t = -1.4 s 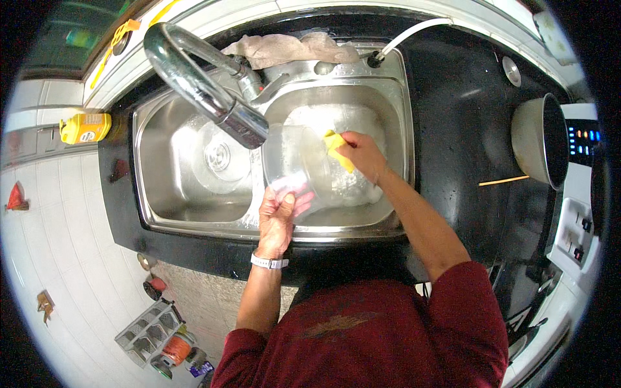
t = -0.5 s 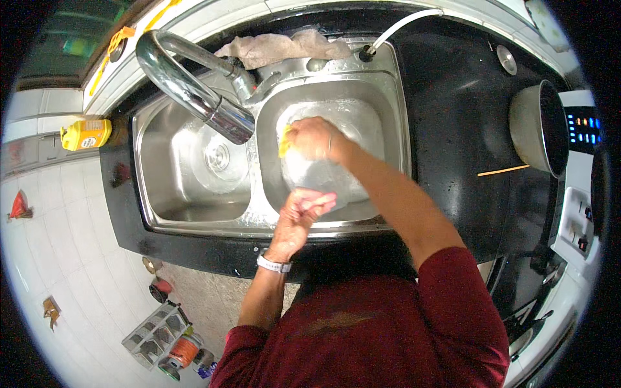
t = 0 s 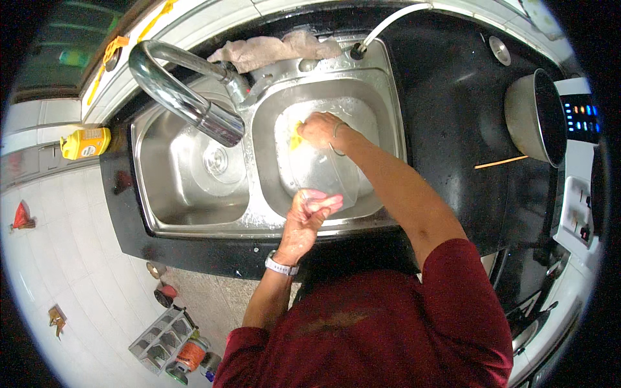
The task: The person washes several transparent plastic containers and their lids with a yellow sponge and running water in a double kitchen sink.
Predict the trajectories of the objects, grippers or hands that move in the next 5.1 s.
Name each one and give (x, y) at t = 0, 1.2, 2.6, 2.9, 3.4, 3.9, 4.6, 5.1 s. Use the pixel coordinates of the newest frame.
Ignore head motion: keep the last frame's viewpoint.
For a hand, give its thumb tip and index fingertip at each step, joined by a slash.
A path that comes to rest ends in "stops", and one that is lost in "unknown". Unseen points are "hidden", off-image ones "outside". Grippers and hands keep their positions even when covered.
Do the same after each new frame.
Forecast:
clear round plastic container: (322, 163) (317, 166) (285, 162) (309, 147) (312, 157) (311, 164) (293, 161) (316, 181)
yellow sponge cloth: (296, 136) (304, 163) (291, 140) (346, 156) (356, 150) (360, 154) (349, 147) (281, 201)
left hand: (330, 211)/(324, 194) (319, 197)/(316, 181) (289, 191)/(292, 177) (327, 187)/(330, 172) (334, 208)/(338, 190) (278, 202)/(264, 181) (290, 205)/(253, 184) (303, 231)/(272, 190)
right hand: (302, 136)/(310, 136) (300, 180)/(298, 161) (288, 148)/(288, 137) (346, 154)/(344, 157) (354, 152)/(357, 146) (357, 154)/(357, 146) (348, 145)/(354, 145) (286, 215)/(276, 205)

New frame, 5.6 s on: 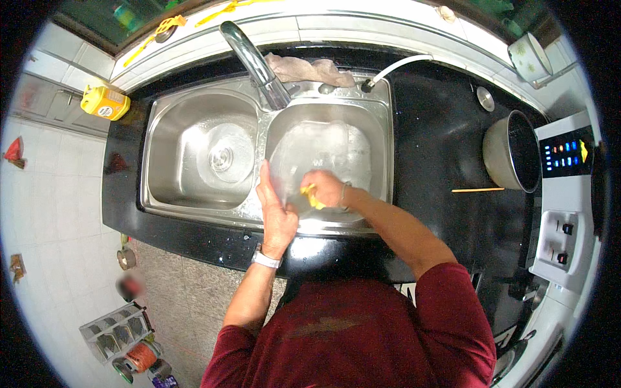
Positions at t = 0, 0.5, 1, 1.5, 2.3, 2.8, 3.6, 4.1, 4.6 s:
clear round plastic container: (315, 170) (297, 165) (302, 163) (310, 158) (316, 158) (325, 161) (321, 169) (317, 177) (315, 177)
yellow sponge cloth: (312, 195) (306, 97) (309, 119) (330, 180) hidden hidden (339, 196) (294, 161) (293, 172)
left hand: (282, 205)/(264, 162) (282, 205)/(254, 181) (287, 203)/(261, 178) (286, 192)/(265, 167) (292, 180)/(274, 164) (314, 186)/(290, 171) (300, 191)/(282, 171) (296, 192)/(278, 175) (293, 191)/(279, 172)
right hand: (311, 190)/(303, 189) (308, 91)/(300, 78) (305, 103)/(298, 94) (329, 190)/(321, 175) (338, 185)/(331, 179) (323, 202)/(315, 195) (336, 198)/(334, 187) (301, 172)/(301, 159) (306, 182)/(301, 171)

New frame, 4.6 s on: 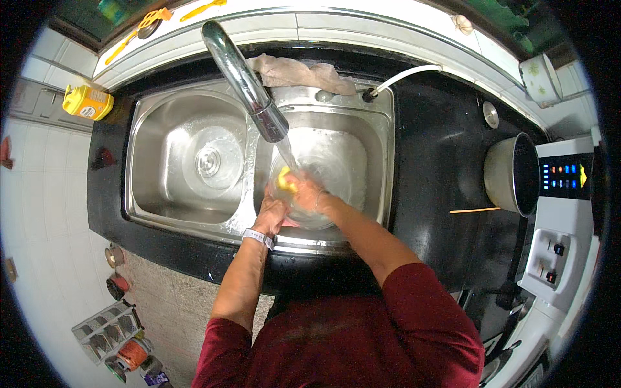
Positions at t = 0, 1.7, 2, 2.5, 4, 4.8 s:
clear round plastic container: (309, 186) (308, 186) (309, 187) (322, 178) (307, 185) (295, 191)
yellow sponge cloth: (286, 179) (276, 174) (310, 204) (359, 162) (358, 171) (296, 193)
left hand: (286, 201)/(271, 179) (284, 196)/(270, 176) (283, 193)/(271, 179) (291, 206)/(296, 194) (330, 218)/(335, 197) (278, 198)/(281, 182)
right hand: (299, 191)/(294, 179) (282, 183)/(278, 174) (314, 218)/(318, 214) (353, 166)/(365, 152) (339, 176)/(345, 185) (272, 192)/(273, 171)

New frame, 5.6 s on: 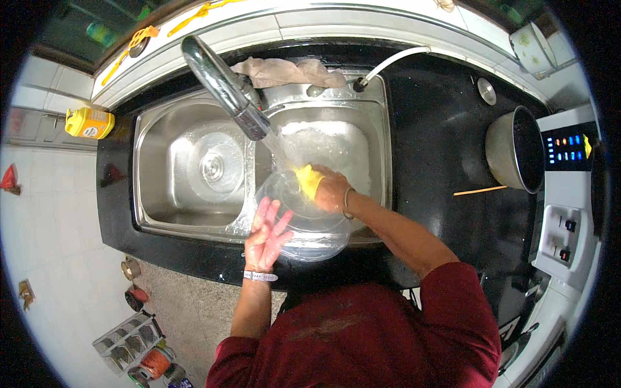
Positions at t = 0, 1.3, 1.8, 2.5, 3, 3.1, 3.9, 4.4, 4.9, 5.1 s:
clear round plastic container: (302, 213) (196, 174) (206, 173) (217, 165) (214, 169) stops
yellow sponge cloth: (310, 180) (353, 182) (350, 191) (358, 171) (343, 172) (343, 172) (338, 180) (320, 186) (301, 200) (301, 202)
clear round plastic lid: hidden hidden hidden hidden hidden hidden (311, 170) (297, 165) (284, 161) (280, 163)
left hand: (264, 228)/(266, 199) (229, 222)/(229, 205) (224, 208)/(224, 195) (235, 199)/(232, 184) (231, 200)/(226, 186) (231, 204)/(226, 189) (233, 226)/(231, 214) (240, 215)/(239, 203) (277, 157)/(280, 134) (266, 149)/(265, 127)
right hand: (304, 193)/(301, 183) (352, 190)/(355, 187) (355, 195)/(360, 193) (354, 173)/(364, 166) (346, 171)/(360, 160) (344, 173)/(357, 164) (336, 173)/(350, 170) (326, 178)/(335, 171) (305, 195)/(306, 185) (304, 191)/(305, 181)

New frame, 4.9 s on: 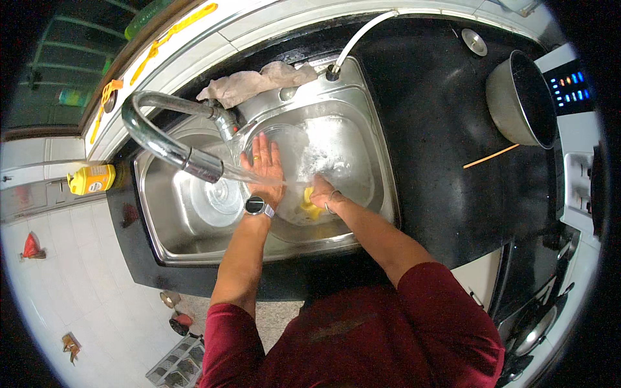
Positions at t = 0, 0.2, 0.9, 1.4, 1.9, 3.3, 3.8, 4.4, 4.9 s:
yellow sponge cloth: (310, 201) (311, 203) (291, 176) (292, 170) (307, 162) (307, 191) (303, 191) (273, 230) (271, 226)
clear round plastic lid: (283, 167) (279, 170) (301, 206) (298, 211) (296, 206) (315, 209) (316, 212) (301, 249) (284, 232)
left hand: (273, 166)/(270, 142) (260, 161)/(254, 139) (290, 222)/(280, 188) (290, 235)/(272, 190) (284, 233)/(267, 189) (258, 214)/(285, 192) (251, 219)/(278, 195) (257, 219)/(281, 194) (240, 206)/(269, 174)
right hand: (314, 195)/(313, 185) (312, 191)/(311, 181) (264, 203)/(253, 188) (264, 198)/(255, 183) (282, 192)/(275, 176) (284, 214)/(277, 195) (284, 227)/(277, 215) (266, 261)/(247, 251) (259, 257)/(244, 228)

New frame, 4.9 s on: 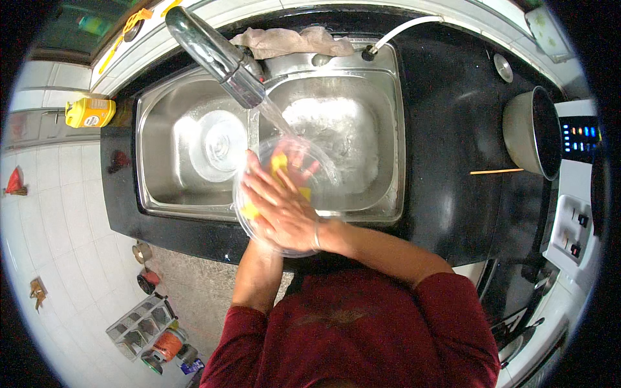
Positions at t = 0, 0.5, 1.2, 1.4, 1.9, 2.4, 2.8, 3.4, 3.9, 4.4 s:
yellow sponge cloth: (275, 187) (283, 174) (293, 150) (268, 177) (278, 162) (286, 142) (276, 160) (301, 134) (307, 143) (313, 136)
clear round plastic lid: (286, 196) (294, 177) (284, 183) (289, 181) (288, 180) (298, 181) (293, 178) (288, 179) (285, 177) (295, 177)
left hand: (247, 160)/(282, 134) (251, 165)/(281, 140) (243, 158)/(272, 133) (251, 157)/(288, 129) (257, 166)/(289, 139) (265, 159)/(295, 131) (254, 172)/(294, 141) (263, 151)/(295, 126) (263, 154)/(296, 132) (268, 152)/(309, 130)
right hand: (256, 217)/(246, 184) (263, 203)/(249, 171) (285, 162)/(281, 140) (253, 200)/(249, 163) (256, 184)/(256, 148) (265, 162)/(263, 134) (258, 179)/(253, 151) (285, 150)/(287, 127) (290, 160)/(288, 138) (304, 149)/(308, 123)

